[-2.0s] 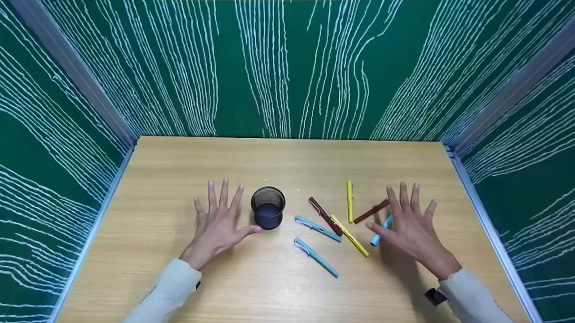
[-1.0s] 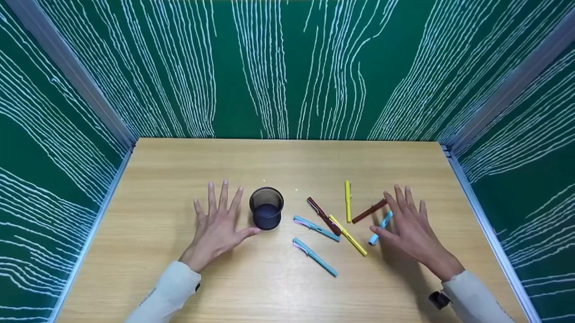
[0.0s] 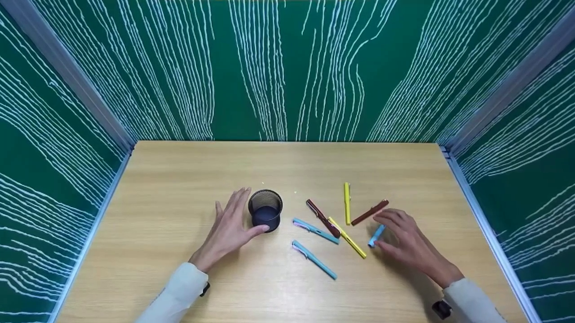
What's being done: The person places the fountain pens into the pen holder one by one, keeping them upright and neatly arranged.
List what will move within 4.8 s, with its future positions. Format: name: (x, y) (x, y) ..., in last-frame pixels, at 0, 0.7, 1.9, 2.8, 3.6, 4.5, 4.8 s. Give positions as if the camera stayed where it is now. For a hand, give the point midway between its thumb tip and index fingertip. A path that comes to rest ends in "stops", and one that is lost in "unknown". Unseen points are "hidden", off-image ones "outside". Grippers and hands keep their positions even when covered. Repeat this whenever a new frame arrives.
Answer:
light blue fountain pen: (380, 231) (380, 231) (381, 236) (378, 231) (357, 212) (315, 202) (308, 195)
right hand: (385, 230) (386, 233) (388, 236) (380, 231) (362, 211) (323, 198) (318, 192)

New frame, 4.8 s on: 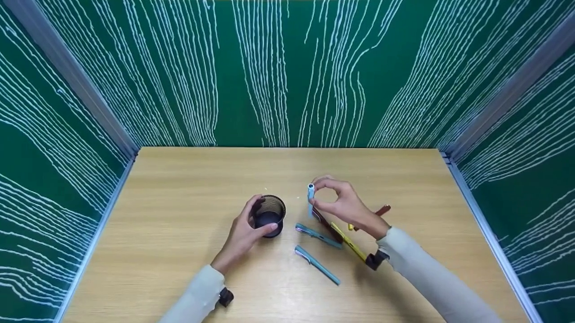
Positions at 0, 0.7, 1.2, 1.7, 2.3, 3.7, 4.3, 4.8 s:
light blue fountain pen: (311, 200) (290, 194) (280, 206) (277, 211) (273, 214) stops
right hand: (321, 197) (303, 190) (294, 201) (290, 207) (319, 201) (391, 213) (383, 208) (378, 210)

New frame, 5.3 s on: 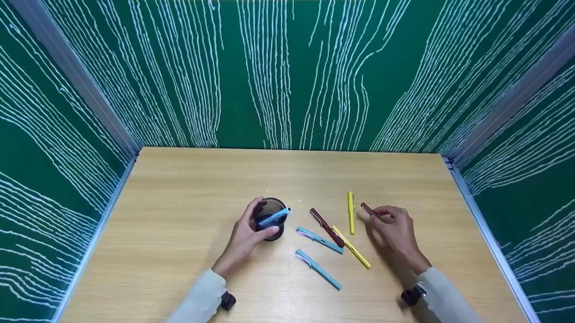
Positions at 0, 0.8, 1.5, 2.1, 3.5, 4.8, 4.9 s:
dark red fountain pen: (376, 217) (362, 214) (335, 212) (315, 208) (282, 204) (276, 219) (276, 219)
right hand: (382, 214) (369, 212) (342, 211) (324, 202) (293, 197) (318, 214) (325, 213)

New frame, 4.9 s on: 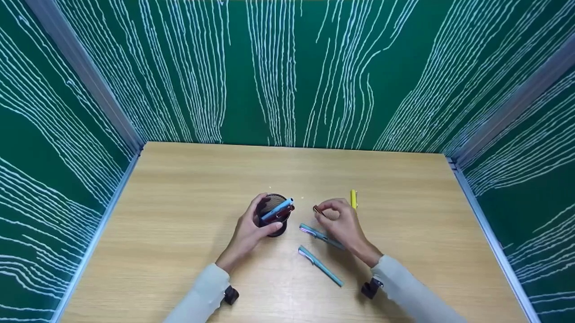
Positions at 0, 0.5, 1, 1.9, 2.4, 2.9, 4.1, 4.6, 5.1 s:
yellow fountain pen: (354, 204) (354, 204) (354, 204) (354, 204) (355, 202) (357, 196) (368, 187) (371, 189) (377, 189)
right hand: (328, 210) (359, 203) (369, 205) (368, 207) (365, 205) (361, 207) (370, 200) (372, 195) (374, 194)

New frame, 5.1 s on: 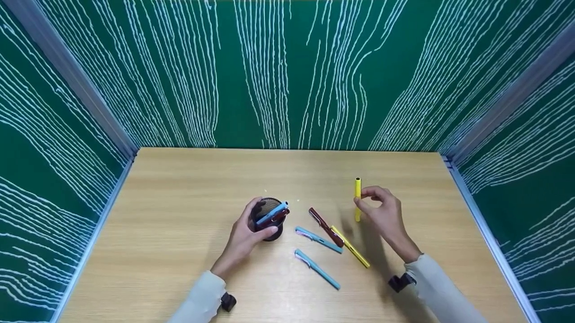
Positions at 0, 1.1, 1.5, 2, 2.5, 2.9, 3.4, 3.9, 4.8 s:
yellow fountain pen: (358, 199) (343, 199) (336, 197) (325, 197) (315, 198) (307, 198) (299, 199) (288, 205) (281, 220)
right hand: (369, 195) (356, 195) (348, 195) (337, 195) (326, 196) (319, 195) (309, 197) (299, 201) (295, 219)

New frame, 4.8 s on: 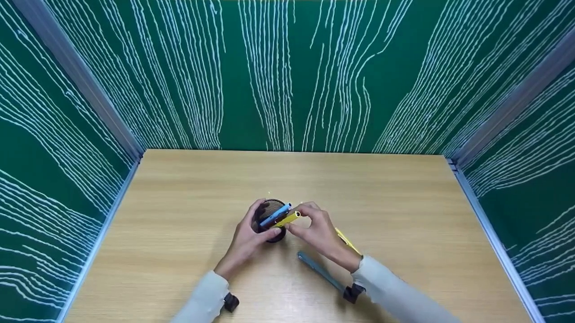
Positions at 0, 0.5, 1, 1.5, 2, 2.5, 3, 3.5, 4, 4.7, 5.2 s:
right hand: (298, 220) (300, 221) (314, 221) (329, 224) (337, 228) (338, 224) (337, 223) stops

